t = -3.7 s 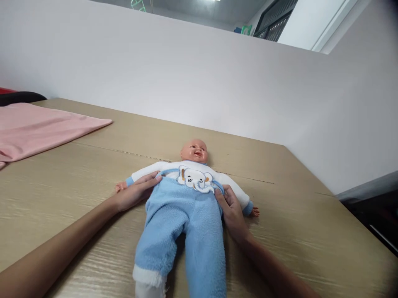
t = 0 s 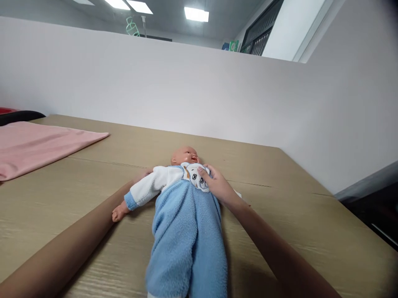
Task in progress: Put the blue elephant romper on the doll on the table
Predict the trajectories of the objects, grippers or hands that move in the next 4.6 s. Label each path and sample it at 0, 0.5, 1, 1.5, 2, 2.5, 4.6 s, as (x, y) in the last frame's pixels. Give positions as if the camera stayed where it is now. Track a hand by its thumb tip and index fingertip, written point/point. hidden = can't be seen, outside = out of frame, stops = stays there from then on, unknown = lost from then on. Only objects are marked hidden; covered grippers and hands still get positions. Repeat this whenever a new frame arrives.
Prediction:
baby doll in white outfit: (185, 184) (187, 185) (188, 187) (188, 188) (189, 188) (187, 189) (185, 194)
blue elephant romper: (189, 223) (189, 224) (189, 226) (189, 225) (189, 228) (188, 228) (186, 236)
right hand: (196, 167)/(196, 172) (194, 175)/(192, 177) (195, 178)/(193, 181) (203, 178)/(205, 184) (240, 215)/(237, 189) (249, 211)/(248, 197) (208, 178)/(207, 178)

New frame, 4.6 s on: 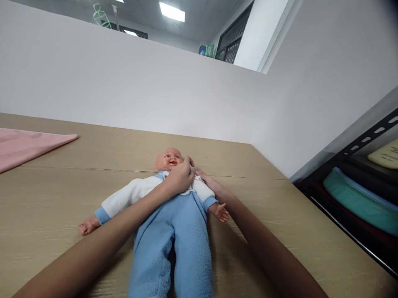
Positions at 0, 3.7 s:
left hand: (190, 171)/(194, 168) outside
right hand: (192, 174)/(191, 174) (219, 188)/(221, 178)

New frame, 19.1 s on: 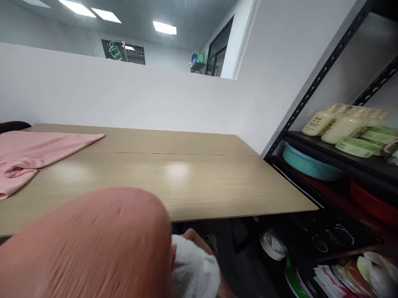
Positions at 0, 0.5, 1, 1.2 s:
baby doll in white outfit: (143, 269) (164, 218) (174, 192) (174, 184)

